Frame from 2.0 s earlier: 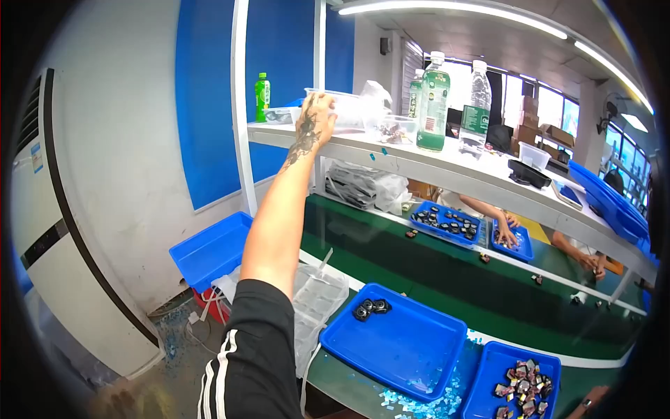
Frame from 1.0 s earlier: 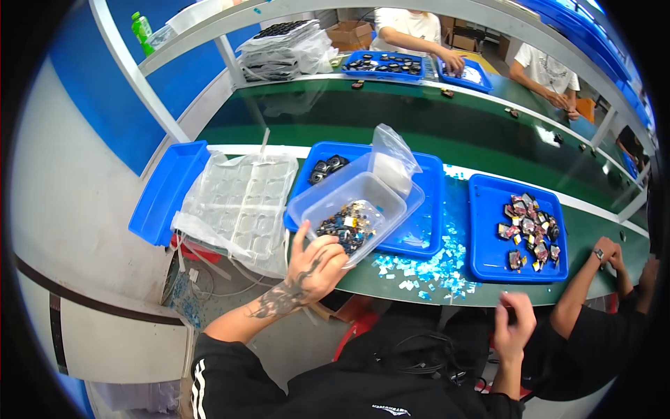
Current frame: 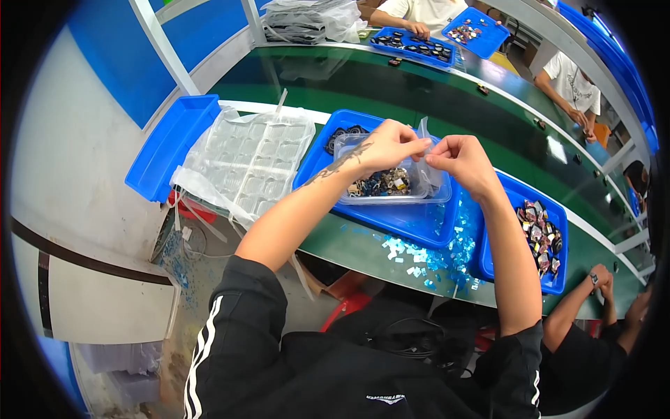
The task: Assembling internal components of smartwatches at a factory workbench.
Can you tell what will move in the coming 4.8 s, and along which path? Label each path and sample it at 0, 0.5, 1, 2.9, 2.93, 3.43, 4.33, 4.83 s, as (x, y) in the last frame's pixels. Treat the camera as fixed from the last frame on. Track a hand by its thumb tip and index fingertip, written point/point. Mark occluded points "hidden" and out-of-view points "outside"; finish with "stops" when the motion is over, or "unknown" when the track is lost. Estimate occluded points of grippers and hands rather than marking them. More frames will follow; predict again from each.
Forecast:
clear zip bag with label: (424, 160) (435, 162) (439, 162) (434, 165) stops
black smartwatch case with red circuit board and battery: hidden hidden hidden (511, 231) (511, 231) (517, 252) (506, 243) (507, 244)
left hand: (430, 143)/(421, 156) (433, 147)/(426, 156) (419, 149)/(440, 142) (504, 241)/(514, 215) (503, 243)/(512, 218) (509, 261)/(518, 238) (508, 252)/(512, 237) (508, 249)/(510, 236)
right hand: (427, 160)/(432, 160) (437, 148)/(440, 156) (452, 148)/(456, 151) (458, 355)/(458, 354) (458, 355)/(459, 354) (520, 310)/(529, 296) (514, 255)/(520, 246) (517, 252)/(520, 250)

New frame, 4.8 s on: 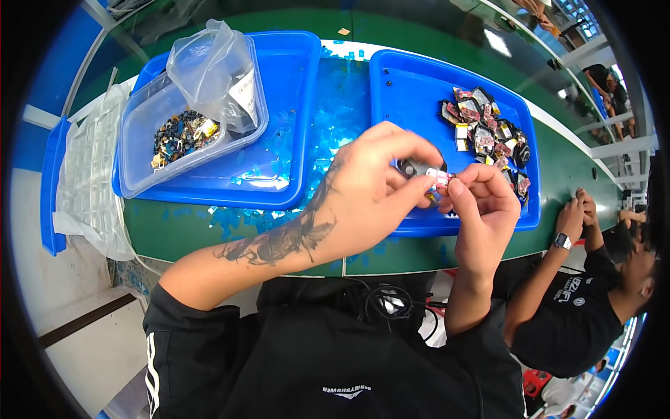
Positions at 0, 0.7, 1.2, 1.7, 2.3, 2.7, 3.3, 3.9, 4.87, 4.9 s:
black smartwatch case with red circuit board and battery: (426, 174) (422, 175) (424, 180) (426, 189) (437, 200) (447, 183) (454, 196) (418, 183) (401, 153) (402, 153)
left hand: (428, 186)/(430, 159) (422, 191)/(429, 176) (422, 202)/(431, 185) (421, 206)/(428, 195) (426, 208)/(427, 201) (436, 205)/(433, 199) (439, 214)/(439, 203) (424, 198)/(423, 191) (408, 162)/(412, 146) (408, 164)/(412, 148)
right hand: (449, 186)/(456, 180) (441, 196)/(443, 189) (441, 205)/(446, 198) (443, 215)/(446, 207) (469, 194)/(474, 189) (208, 66)/(206, 59) (254, 76)/(256, 74) (247, 77)/(238, 67) (457, 173)/(464, 151) (452, 177)/(459, 156)

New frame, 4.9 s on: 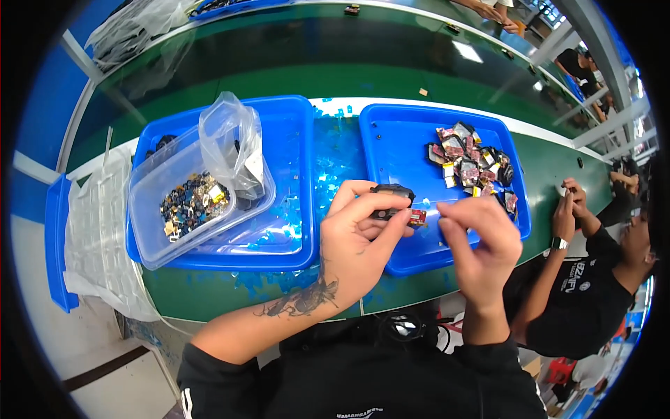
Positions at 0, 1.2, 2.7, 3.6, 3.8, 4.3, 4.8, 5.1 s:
black smartwatch case with red circuit board and battery: (396, 202) (406, 211) (414, 219) (415, 241) (418, 248) (429, 261) (436, 272) (433, 274)
left hand: (403, 211)/(404, 196) (415, 228)/(413, 219) (424, 242)/(424, 224) (422, 261)/(427, 247) (420, 265)/(429, 254) (412, 278)/(426, 267) (418, 283)/(424, 282) (416, 283)/(418, 284)
right hand: (442, 216)/(446, 199) (428, 226)/(430, 211) (433, 239)/(440, 225) (439, 254)/(436, 242) (442, 257)/(439, 250) (440, 258)/(440, 257) (438, 267)/(454, 249) (447, 264)/(445, 253)

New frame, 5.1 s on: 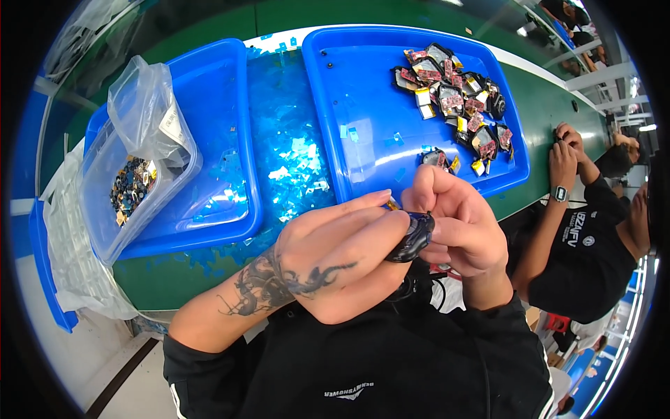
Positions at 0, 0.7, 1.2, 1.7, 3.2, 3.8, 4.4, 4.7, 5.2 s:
black smartwatch case with red circuit board and battery: (415, 235) (412, 238) (402, 211) (402, 205) (421, 179) (414, 191) (413, 195) (414, 187) (404, 181)
left hand: (395, 244)/(395, 248) (394, 247)/(393, 249) (397, 234)/(416, 226) (408, 220)/(424, 206) (407, 215)/(406, 152) (407, 223)/(407, 153) (399, 209)/(402, 158) (397, 208)/(404, 149) (394, 207)/(411, 184)
right hand: (432, 223)/(429, 206) (429, 235)/(437, 221) (427, 227)/(431, 218) (424, 223)/(437, 213) (443, 184)/(447, 175) (442, 193)/(445, 187) (437, 220)/(445, 197) (432, 209)/(451, 196) (426, 196)/(439, 188)

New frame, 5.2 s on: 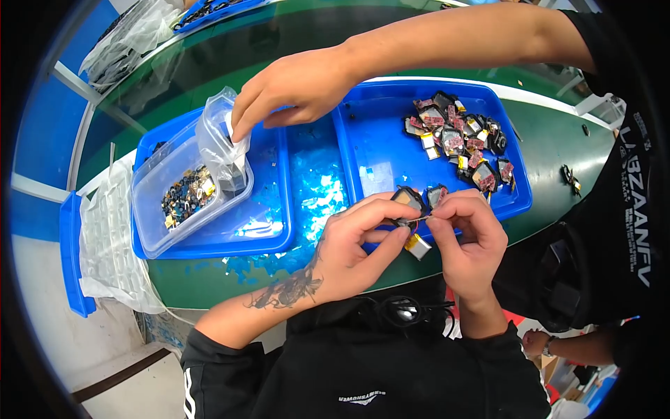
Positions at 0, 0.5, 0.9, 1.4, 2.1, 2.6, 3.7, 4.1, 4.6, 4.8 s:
black smartwatch case with red circuit board and battery: (408, 208) (415, 232) (418, 235) (420, 239) (420, 239) (421, 240) (422, 259) (416, 263) (413, 241) (414, 240)
left hand: (400, 229)/(414, 211) (404, 244)/(414, 240) (406, 252)/(417, 250) (409, 259)/(423, 237) (410, 261)/(425, 217) (410, 255)/(426, 221) (415, 273)/(425, 271) (420, 251)/(418, 256) (419, 259)/(415, 238) (422, 253)/(416, 237)
right hand: (427, 221)/(436, 213) (431, 235)/(436, 222) (435, 245)/(445, 230) (439, 247)/(446, 238) (448, 244)/(462, 240) (438, 256)/(443, 249) (433, 270)/(432, 253) (431, 261)/(436, 254) (432, 259)/(436, 253) (439, 255)/(441, 250)

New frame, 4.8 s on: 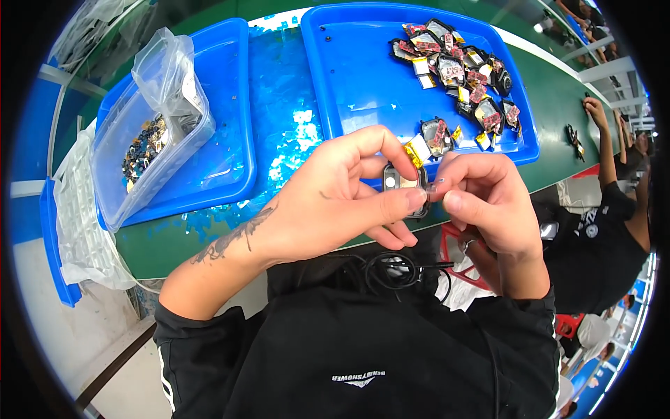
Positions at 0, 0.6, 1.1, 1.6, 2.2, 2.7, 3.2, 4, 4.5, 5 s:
black smartwatch case with red circuit board and battery: (407, 182) (409, 176) (425, 200) (405, 163) (409, 163) (396, 157) (404, 155) (395, 146) (406, 148) (396, 132)
left hand: (418, 199)/(411, 179) (419, 196)/(407, 172) (412, 235)/(407, 201) (407, 189)/(395, 166) (410, 186)/(399, 169) (411, 175)/(399, 164) (413, 171)/(400, 160) (399, 162)/(392, 147) (407, 173)/(400, 154) (390, 138)/(403, 116)
right hand: (440, 203)/(442, 196) (430, 203)/(439, 188) (432, 206)/(446, 199) (428, 191)/(444, 167) (423, 172)/(433, 159) (450, 175)/(451, 161) (433, 175)/(448, 158) (422, 168)/(442, 170) (424, 166)/(444, 170) (419, 153)/(447, 156)

